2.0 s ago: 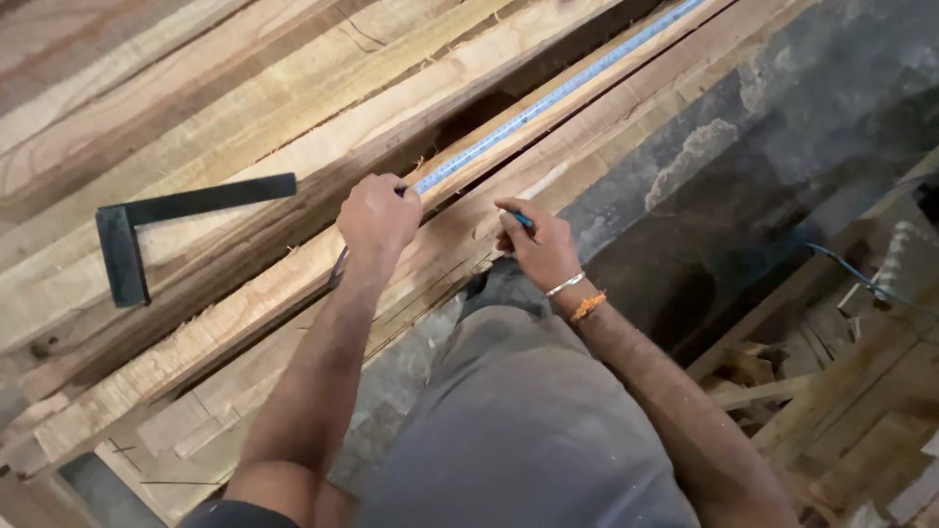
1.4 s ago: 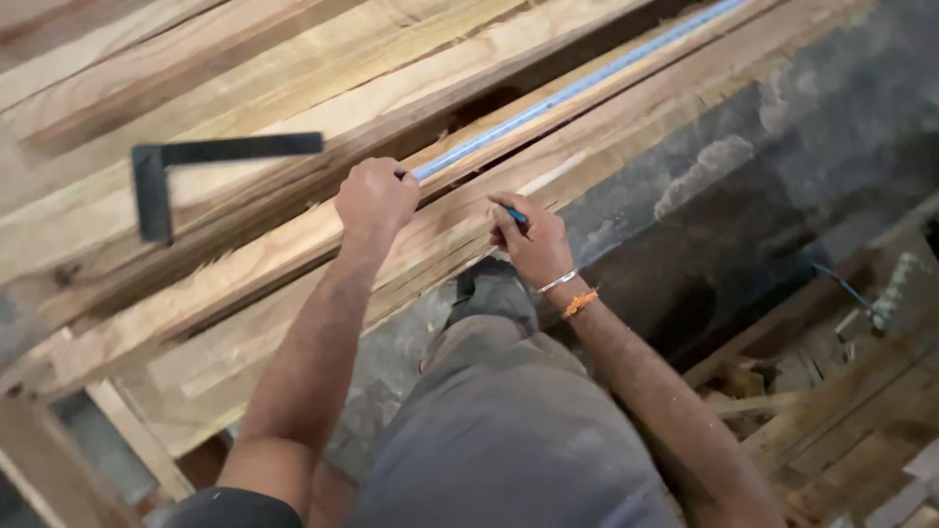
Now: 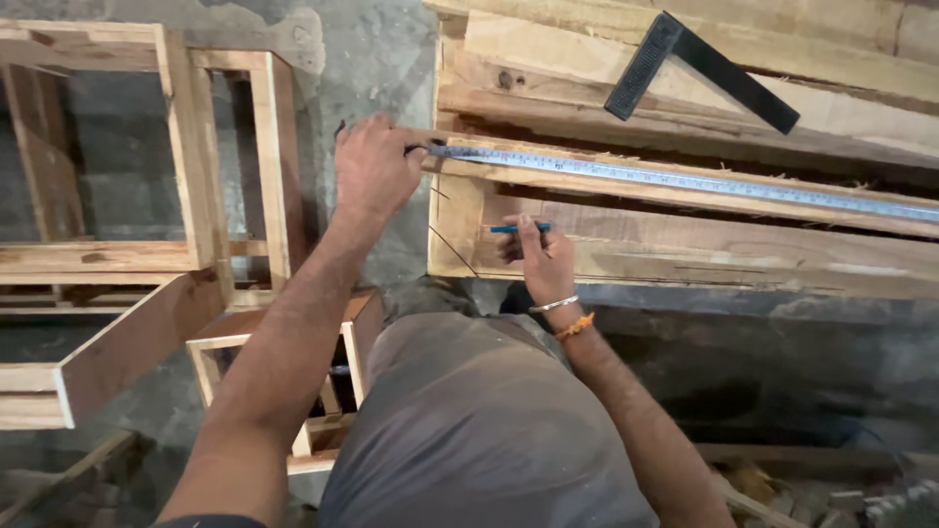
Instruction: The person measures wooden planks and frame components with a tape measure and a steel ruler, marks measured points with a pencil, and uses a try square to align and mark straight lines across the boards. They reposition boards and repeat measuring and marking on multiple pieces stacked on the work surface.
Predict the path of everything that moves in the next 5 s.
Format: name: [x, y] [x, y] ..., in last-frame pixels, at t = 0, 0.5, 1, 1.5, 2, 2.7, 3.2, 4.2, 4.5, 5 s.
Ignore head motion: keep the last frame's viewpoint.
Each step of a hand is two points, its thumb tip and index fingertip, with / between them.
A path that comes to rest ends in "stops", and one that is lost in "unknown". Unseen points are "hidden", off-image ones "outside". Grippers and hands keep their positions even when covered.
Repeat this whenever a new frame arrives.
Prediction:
white tape measure: [399, 150] [427, 157] [426, 167] [428, 165] [427, 163] [427, 164] [455, 187] [538, 233] [530, 233] [565, 267]
blue pencil: [519, 227] [572, 197] [563, 195] [565, 193] [568, 188] [566, 188] [573, 233] [632, 258] [605, 256] [596, 261]
left hand: [422, 153]/[422, 140] [457, 157]/[448, 149] [452, 167]/[446, 157] [455, 165]/[448, 157] [455, 165]/[447, 156] [456, 165]/[448, 155] [475, 193]/[465, 187] [562, 241]/[556, 241] [560, 242]/[544, 239] [601, 206]/[586, 238]
right hand: [528, 218]/[508, 224] [553, 185]/[558, 185] [537, 187]/[542, 186] [541, 184]/[544, 184] [542, 182]/[545, 180] [542, 182]/[544, 182] [551, 220]/[543, 222] [620, 236]/[616, 233] [586, 240]/[585, 236] [545, 280]/[585, 239]

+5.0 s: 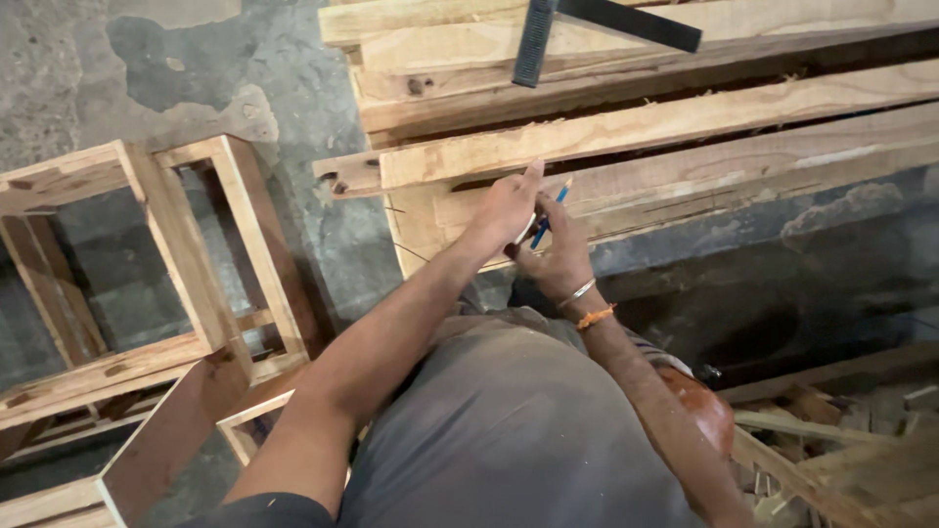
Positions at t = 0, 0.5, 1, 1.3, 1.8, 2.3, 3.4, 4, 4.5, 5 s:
white tape measure: [522, 229] [603, 173] stops
blue pencil: [550, 214] [631, 167] [554, 199] [508, 218] [505, 215] [475, 191] hidden hidden hidden hidden
black try square: [584, 9] [584, 7] [533, 101] [448, 162] stops
left hand: [539, 162]/[540, 198] [557, 52]/[529, 19] [481, 101]/[466, 76] [417, 161]/[418, 123] [424, 159]/[428, 141] stops
right hand: [508, 247]/[533, 197] [582, 192]/[617, 155] [603, 172]/[591, 166] [479, 237]/[484, 218] [478, 230]/[478, 220] [476, 205]/[475, 174] [456, 200]/[460, 165] [466, 209]/[462, 175] [472, 209]/[467, 172] [473, 193]/[470, 159]

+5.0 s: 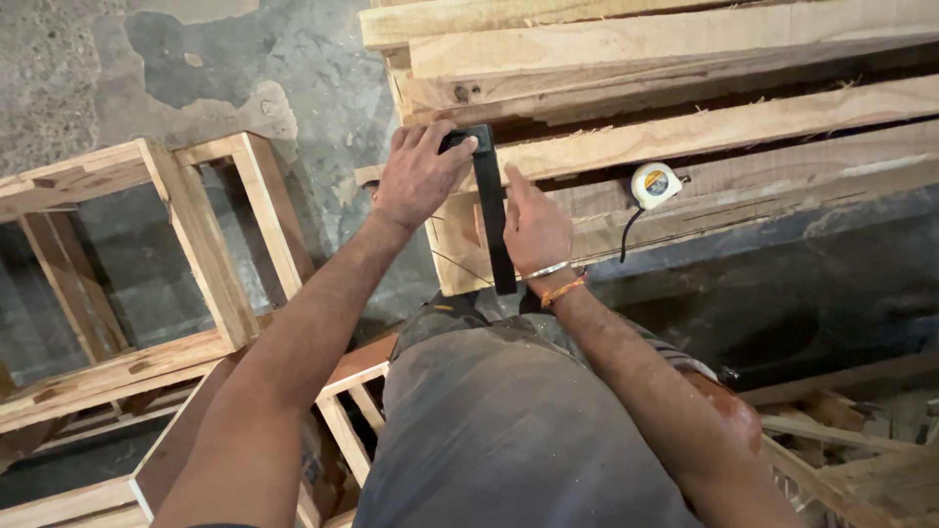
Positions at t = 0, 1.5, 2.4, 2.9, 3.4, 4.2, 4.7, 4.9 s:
white tape measure: [654, 185] [654, 182] [696, 35] [671, 29] stops
blue pencil: hidden [697, 175] [757, 14] [766, 184] [758, 191] [748, 199] [703, 199] [712, 200]
black try square: [487, 172] [490, 33] stops
pale wooden plank with splintered edge: [726, 126] [726, 126] [726, 126] [858, 125] [806, 186] [811, 163] [772, 170] [818, 177]
wooden plank with dark knotted end: hidden hidden hidden [766, 118] [766, 118] [766, 118] [747, 128] [793, 134]
left hand: [466, 166]/[473, 144] [467, 69]/[440, 46] [472, 195]/[468, 141] [463, 218]/[460, 171] [457, 252]/[441, 228] [481, 249]/[484, 207] [418, 199]/[396, 151] [417, 222]/[402, 184]
right hand: [511, 201]/[509, 167] [630, 193]/[678, 169] [658, 47]/[714, 23] [719, 139]/[771, 155] [778, 167]/[741, 175] [704, 162]/[735, 175] [669, 189]/[691, 179] [696, 174]/[702, 171]

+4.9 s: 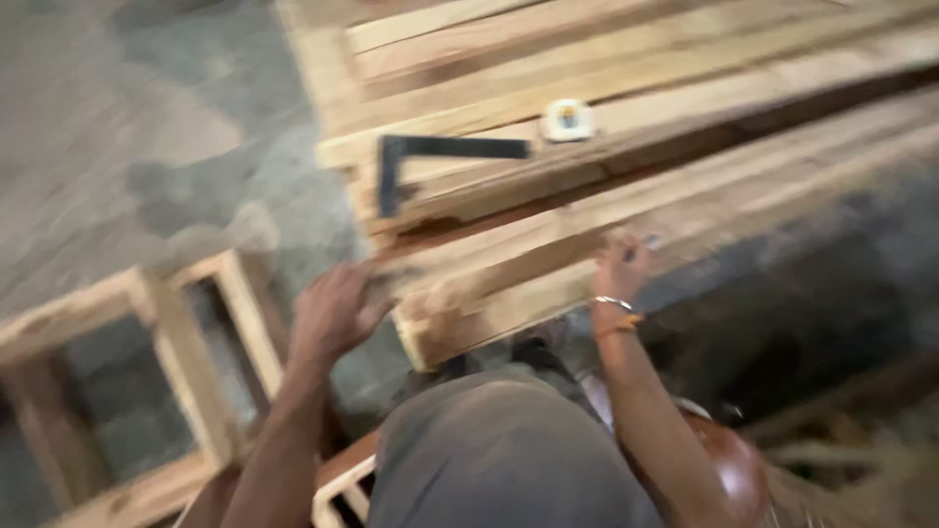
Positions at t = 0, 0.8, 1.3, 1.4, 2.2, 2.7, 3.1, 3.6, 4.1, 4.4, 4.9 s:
white tape measure: [566, 120] [566, 120] [566, 120] [566, 120] [566, 120] [548, 137] [525, 263] [697, 286] [786, 273] [839, 217] [898, 151]
blue pencil: [643, 245] hidden hidden hidden [630, 187] [587, 117] [553, 231] [741, 283] outside outside outside
wooden plank with dark knotted end: [682, 183] [681, 221] [687, 227] [687, 229] [720, 211] [716, 208] [610, 214] stops
left hand: [388, 302]/[371, 272] [391, 341]/[368, 310] [424, 327]/[402, 294] [429, 330]/[409, 296] [441, 320]/[438, 279] [460, 311]/[447, 272] [496, 234]/[533, 247] [709, 290]/[705, 282] [778, 280]/[772, 269] [841, 224]/[824, 223] [906, 157]/[879, 160]
right hand: [623, 226]/[629, 223] [660, 218]/[656, 219] [679, 213]/[674, 216] [683, 215]/[680, 214] [581, 204]/[603, 187] [516, 147]/[563, 120] [509, 289]/[539, 240] [720, 287]/[720, 278] outside outside outside

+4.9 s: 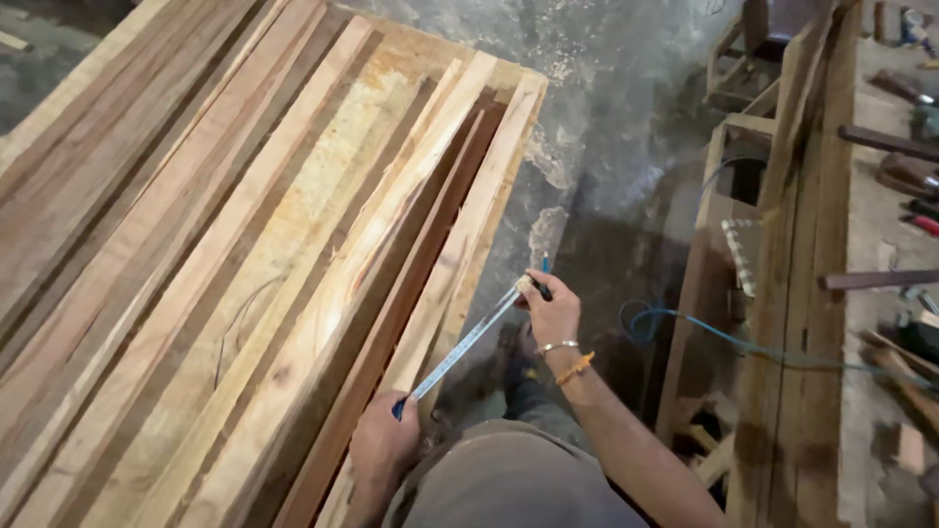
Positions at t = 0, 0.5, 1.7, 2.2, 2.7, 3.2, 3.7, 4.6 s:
white tape measure: [396, 411] [442, 277] [443, 242] [397, 349] [383, 376] stops
blue pencil: [544, 273] [557, 101] [430, 204] [398, 312] [376, 315] [378, 340] stops
left hand: [412, 399]/[407, 401] [448, 269]/[440, 275] [451, 236]/[439, 241] [405, 333]/[400, 346] [391, 360]/[383, 369] stops
right hand: [523, 282]/[525, 271] [537, 105]/[534, 99] [451, 218]/[448, 217] [423, 322]/[414, 323] [396, 345]/[375, 326] [403, 357]/[379, 350] stops

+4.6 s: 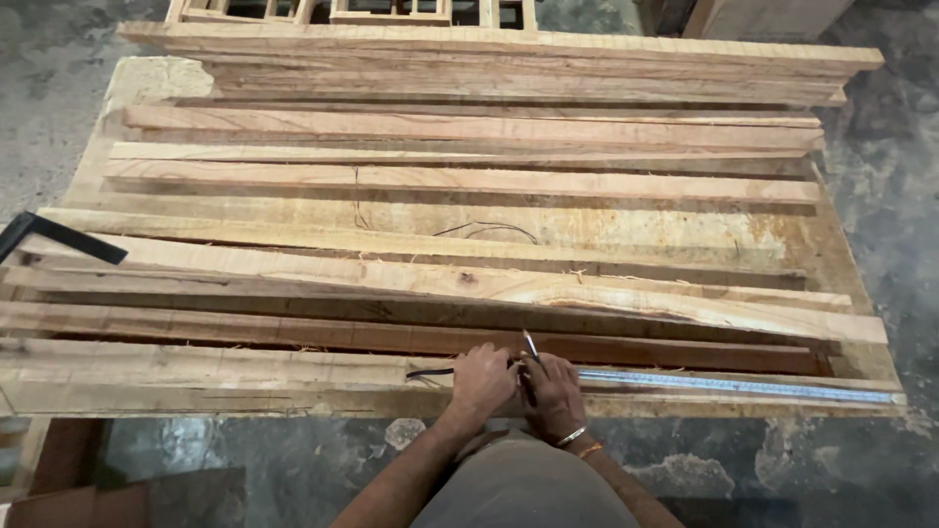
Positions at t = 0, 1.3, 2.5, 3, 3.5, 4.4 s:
white tape measure: [503, 365] [503, 375] [426, 360] [312, 362] [288, 360] [78, 360]
blue pencil: [533, 351] [532, 366] [487, 345] [351, 340] [311, 336] [143, 331]
left hand: [518, 367]/[504, 363] [519, 374]/[508, 370] [445, 362]/[434, 354] [329, 361]/[320, 359] [301, 360]/[302, 349] [90, 359]/[90, 354]
right hand: [523, 382]/[524, 356] [526, 396]/[526, 376] [478, 375]/[481, 356] [349, 373]/[345, 354] [316, 365]/[311, 354] [139, 358]/[143, 348]

